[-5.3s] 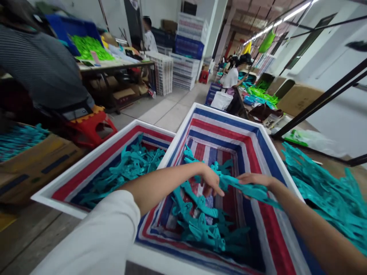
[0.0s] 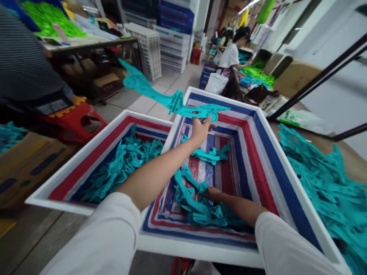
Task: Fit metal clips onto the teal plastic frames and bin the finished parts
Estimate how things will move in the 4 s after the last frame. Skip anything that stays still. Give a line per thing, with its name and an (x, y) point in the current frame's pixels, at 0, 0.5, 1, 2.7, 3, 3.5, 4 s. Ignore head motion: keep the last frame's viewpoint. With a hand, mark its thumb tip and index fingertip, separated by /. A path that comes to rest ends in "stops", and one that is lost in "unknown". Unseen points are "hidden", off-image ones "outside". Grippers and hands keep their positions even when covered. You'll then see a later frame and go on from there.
teal plastic frame: (171, 102) (128, 143) hidden hidden hidden hidden hidden
teal plastic frame: (194, 182) (252, 167) (251, 138) hidden hidden hidden hidden
teal plastic frame: hidden hidden hidden (199, 187) (221, 200) (235, 185) (254, 164)
left hand: (215, 111)/(204, 106) (229, 130)/(225, 133) (260, 194)/(253, 155) (216, 166)/(217, 163) (217, 186)/(215, 177) (230, 180)/(225, 171) (278, 235)/(277, 209)
right hand: (203, 195)/(205, 191) (237, 161)/(242, 167) (228, 186)/(241, 153) (216, 192)/(213, 189) (236, 194)/(231, 192) unknown

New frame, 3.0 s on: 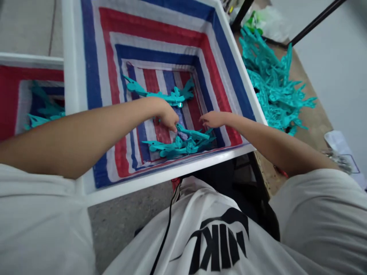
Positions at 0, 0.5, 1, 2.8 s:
teal plastic frame: (192, 134) (199, 115) (213, 79) hidden
left hand: (184, 122)/(180, 115) (192, 109)/(186, 102) (233, 135)/(234, 118) (212, 119)/(202, 113)

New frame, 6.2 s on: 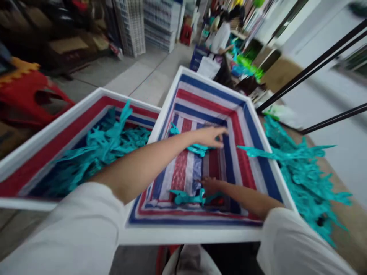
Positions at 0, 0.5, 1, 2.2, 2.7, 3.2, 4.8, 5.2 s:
teal plastic frame: (194, 199) (200, 161) (260, 117) hidden hidden hidden hidden hidden
teal plastic frame: hidden hidden hidden (199, 152) (219, 134) (245, 111) hidden hidden
teal plastic frame: hidden hidden hidden hidden hidden hidden (192, 151) (196, 142)
left hand: (222, 144)/(226, 136) (207, 165)/(205, 166) (252, 168)/(243, 156) (226, 107)/(222, 104) (208, 151)/(211, 146) unknown
right hand: (204, 202)/(197, 186) (209, 175)/(207, 174) (251, 121)/(251, 128) (263, 143)/(240, 148) unknown

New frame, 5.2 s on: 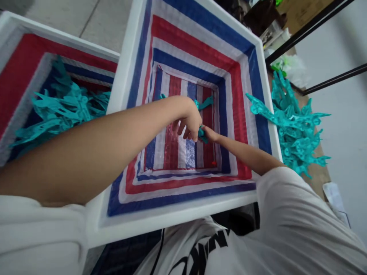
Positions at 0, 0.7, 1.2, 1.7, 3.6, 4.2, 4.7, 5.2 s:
teal plastic frame: (188, 110) (229, 5) hidden hidden hidden hidden hidden hidden
teal plastic frame: (200, 105) (200, 105) (200, 105) (199, 115) (237, 73) hidden hidden hidden
left hand: (199, 133)/(203, 124) (268, 58)/(236, 23) (235, 73)/(244, 72) (212, 100)/(213, 101) (255, 112)/(243, 103) (213, 140)/(201, 125) unknown

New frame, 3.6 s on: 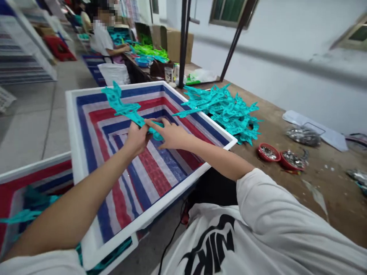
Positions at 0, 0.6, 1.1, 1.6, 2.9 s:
teal plastic frame: hidden hidden hidden (221, 108) (263, 83)
left hand: (158, 118)/(158, 117) (163, 148)/(157, 146) unknown
right hand: (155, 144)/(142, 125) (233, 118)/(236, 109) (224, 157)/(228, 164) (213, 170)/(218, 172) (291, 133)/(287, 123)

